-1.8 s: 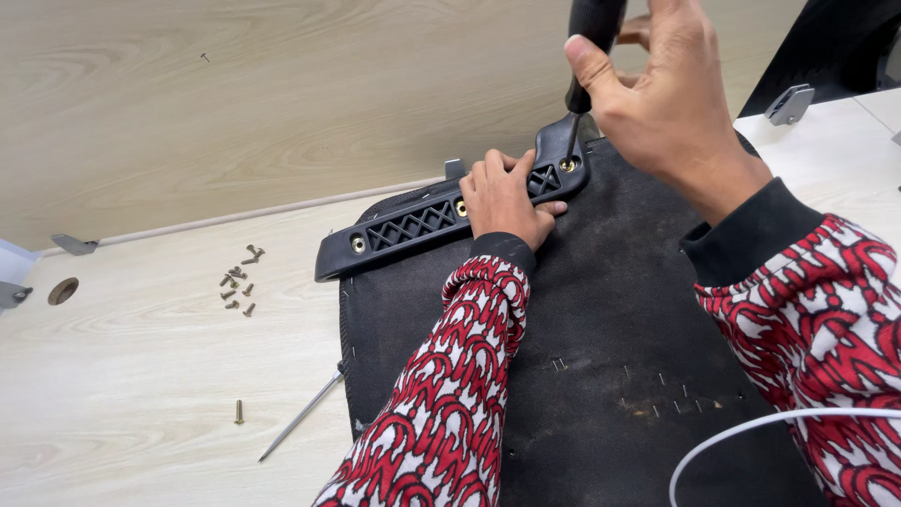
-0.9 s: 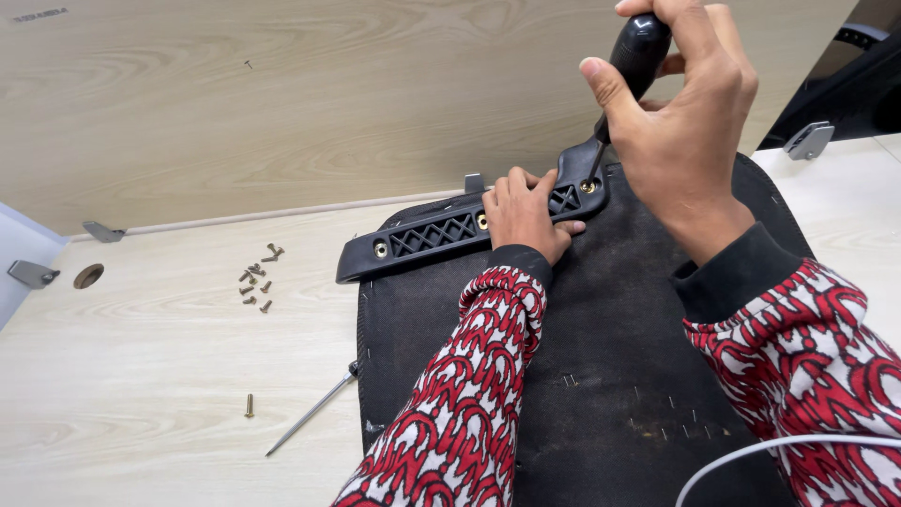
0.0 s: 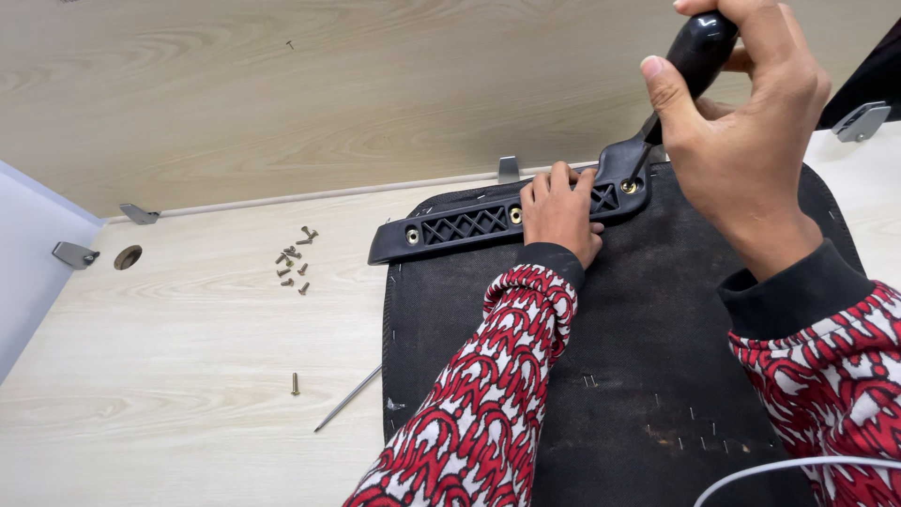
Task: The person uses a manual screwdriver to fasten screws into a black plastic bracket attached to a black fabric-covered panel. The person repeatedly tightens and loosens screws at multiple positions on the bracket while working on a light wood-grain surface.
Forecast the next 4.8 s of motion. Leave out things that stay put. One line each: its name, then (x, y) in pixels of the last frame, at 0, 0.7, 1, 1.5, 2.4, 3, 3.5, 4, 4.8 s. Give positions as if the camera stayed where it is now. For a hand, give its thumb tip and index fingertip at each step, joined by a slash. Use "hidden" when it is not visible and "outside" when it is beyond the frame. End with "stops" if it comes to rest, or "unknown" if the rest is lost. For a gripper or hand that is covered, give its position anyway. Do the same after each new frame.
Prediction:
black fabric seat panel with plastic armrest bracket: (617, 352) (609, 352) (602, 353) (589, 358) (607, 357) (580, 344) (569, 346) (571, 348) (581, 352)
shorter black-handled screwdriver: (676, 96) (689, 107) (669, 113) (629, 139) (785, 305) (829, 352) (815, 371) (833, 405) (857, 411)
left hand: (595, 232)/(592, 172) (596, 232)/(589, 175) (590, 235)/(583, 176) (567, 245)/(559, 190) (397, 322)/(336, 319) (346, 343)/(363, 367) (331, 341)/(348, 366) (370, 369)/(370, 354) (353, 345)/(359, 338)
right hand: (662, 72)/(678, 33) (695, 86)/(721, 42) (659, 82)/(695, 42) (609, 119)/(653, 71) (795, 247)/(828, 230) (769, 324)/(782, 369) (758, 325)/(767, 372) (778, 327)/(794, 382) (775, 326)/(839, 331)

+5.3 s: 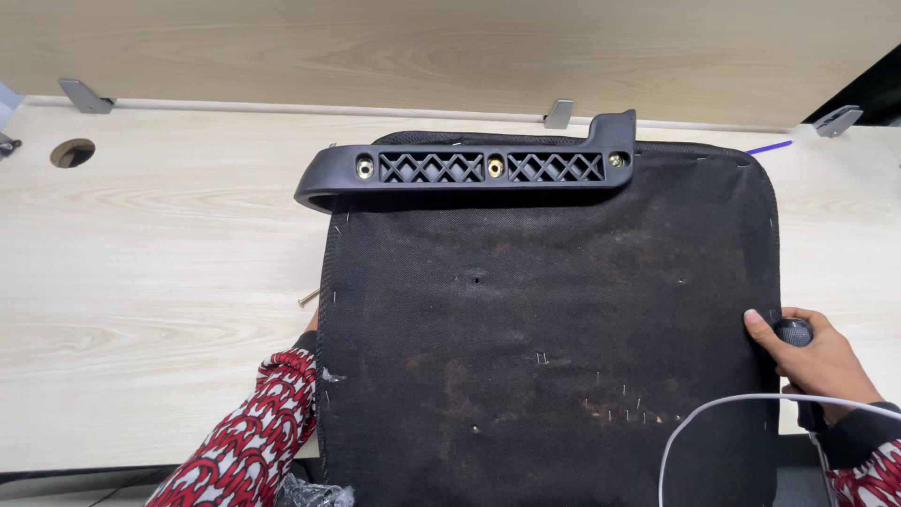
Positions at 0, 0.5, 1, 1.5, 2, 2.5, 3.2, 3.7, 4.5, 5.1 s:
black fabric seat panel with plastic armrest bracket: (552, 321) (556, 318) (567, 316) (563, 321) (574, 331) (538, 303) stops
shorter black-handled screwdriver: (808, 397) (804, 398) (810, 400) (805, 400) (811, 349) (476, 268) (472, 259) (469, 258) (472, 256) (451, 258)
long brass screw: (308, 297) (308, 297) (291, 279) (281, 269) (258, 266) (231, 249) hidden hidden hidden (160, 232)
bunch of brass screws: (297, 176) (297, 176) (297, 176) (297, 176) (297, 176) (297, 176) (296, 164) (271, 178) (156, 241) (137, 247)
left hand: (354, 304)/(351, 292) (368, 309)/(365, 296) (337, 293)/(337, 291) (298, 272)/(298, 268) (252, 276)/(248, 249) (235, 254)/(237, 249) (353, 200)/(341, 180) (282, 203)/(285, 207) (158, 259)/(164, 253) (320, 236)/(265, 196)
right hand: (750, 321)/(794, 328) (751, 322)/(791, 332) (755, 323)/(797, 339) (747, 324)/(791, 338) (750, 318)/(797, 313) (440, 276)/(444, 260) (444, 263)/(449, 259) (441, 261)/(446, 256) (446, 258)/(450, 255) (422, 260)/(427, 251)

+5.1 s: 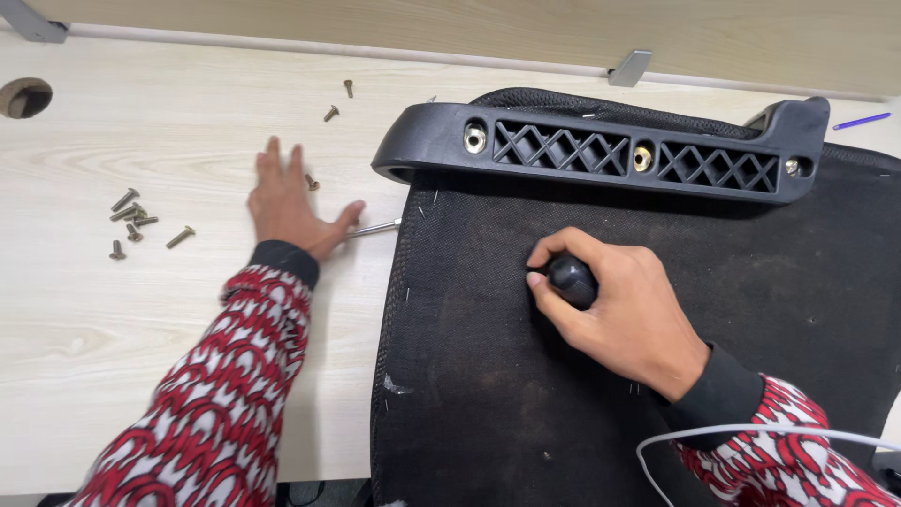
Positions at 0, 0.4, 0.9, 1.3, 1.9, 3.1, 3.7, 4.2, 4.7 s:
shorter black-handled screwdriver: (573, 282) (518, 290) (518, 293) (518, 294) (516, 287) (508, 280) (516, 288) (521, 289) (542, 317)
longer black-handled screwdriver: (377, 228) (377, 228) (377, 228) (377, 228) (377, 228) (377, 228) (377, 228) (368, 248) (178, 280)
long brass screw: (180, 237) (180, 237) (165, 287) (158, 293) hidden hidden hidden hidden hidden
bunch of brass screws: (131, 220) (131, 220) (131, 220) (131, 220) (131, 220) (149, 202) (156, 203) (110, 231) (110, 231)
left hand: (359, 205)/(291, 150) (324, 196)/(293, 162) (227, 216)/(214, 188) (267, 195)/(252, 171) (234, 178)/(205, 151) (233, 232)/(118, 196) (203, 204)/(94, 209) (341, 254)/(330, 248) (172, 345)/(164, 352)
right hand: (531, 280)/(536, 265) (472, 290)/(473, 272) (476, 293)/(479, 279) (478, 291)/(481, 279) (473, 288)/(477, 273) (480, 287)/(481, 273) (480, 290)/(481, 275) (488, 294)/(488, 278) (519, 331)/(519, 301)

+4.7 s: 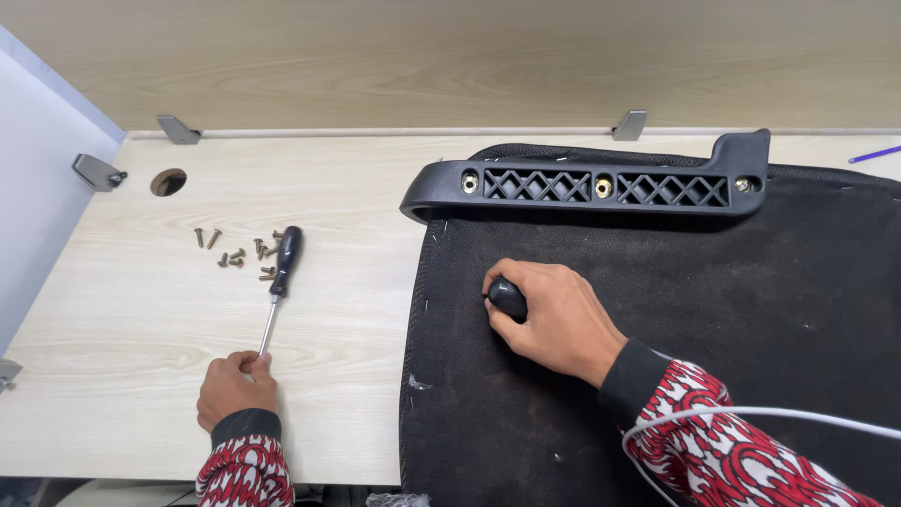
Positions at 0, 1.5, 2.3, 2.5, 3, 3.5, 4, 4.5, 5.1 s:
black fabric seat panel with plastic armrest bracket: (650, 332) (636, 346) (573, 342) (565, 347) (572, 355) stops
shorter black-handled screwdriver: (510, 300) hidden (789, 343) (766, 326) (738, 279) (828, 251) (778, 199) (765, 194) (772, 192)
longer black-handled screwdriver: (277, 293) (319, 377) stops
left hand: (265, 361)/(259, 367) (371, 335)/(387, 337) (323, 373)/(331, 380) (329, 379)/(335, 390) (483, 277)/(477, 260) (608, 219)/(608, 149) (595, 211)/(593, 143) (588, 208)/(590, 143) (588, 208)/(591, 142)
right hand: (494, 310)/(493, 290) (814, 329)/(801, 384) (744, 321)/(782, 330) (737, 318)/(758, 330) (736, 263)/(771, 206) (800, 258)/outside (760, 213)/(889, 180) (776, 216)/(876, 180) (778, 214)/(888, 174)

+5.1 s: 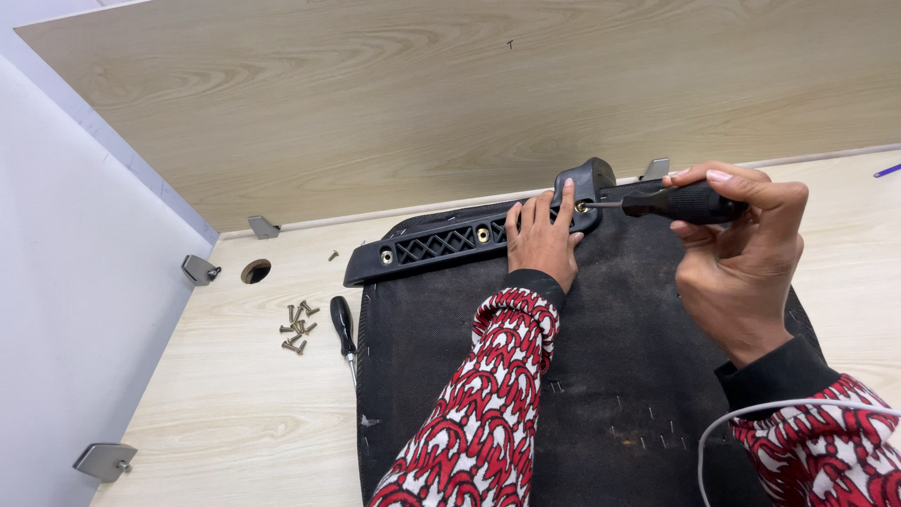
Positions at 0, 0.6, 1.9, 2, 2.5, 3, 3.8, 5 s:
shorter black-handled screwdriver: (664, 203) (629, 166) (678, 178) (676, 172) (660, 169) (657, 180) (672, 171) (661, 167)
left hand: (578, 237)/(569, 184) (585, 244)/(566, 178) (570, 258)/(528, 205) (578, 255)/(529, 205) (585, 251)/(528, 209) (581, 251)/(526, 213) (586, 257)/(527, 222) (585, 255)/(527, 221)
right hand: (683, 218)/(721, 180) (647, 86)/(638, 157) (690, 178)/(687, 172) (693, 174)/(691, 160) (680, 173)/(654, 160) (649, 175)/(659, 166) (686, 179)/(658, 161) (682, 166)/(666, 161)

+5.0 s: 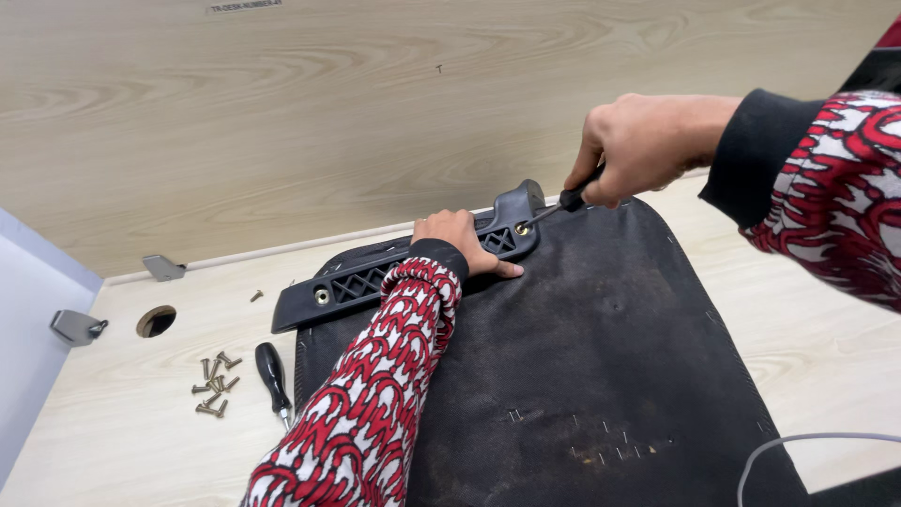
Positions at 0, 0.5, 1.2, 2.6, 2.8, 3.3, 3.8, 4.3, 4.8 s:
shorter black-handled screwdriver: (583, 190) (614, 232) (442, 433) (402, 364) (427, 379) (304, 410) (276, 447) (294, 432) hidden
longer black-handled screwdriver: (283, 408) (283, 408) (280, 417) (399, 365) (432, 364) (644, 266) (652, 257) (639, 235) (647, 172)
left hand: (520, 277)/(461, 245) (455, 255)/(441, 242) (290, 450)/(286, 460) (444, 406)/(436, 413) (442, 428)/(441, 431) (335, 410)/(315, 377) (285, 466)/(247, 432) (306, 436)/(288, 421) (252, 381)/(253, 362)
right hand: (602, 190)/(587, 184) (636, 261)/(614, 229) (477, 461)/(437, 400) (468, 457)/(461, 404) (483, 324)/(500, 283) (664, 223)/(721, 155) (624, 224)/(695, 200) (609, 199)/(677, 174) (711, 98)/(692, 106)

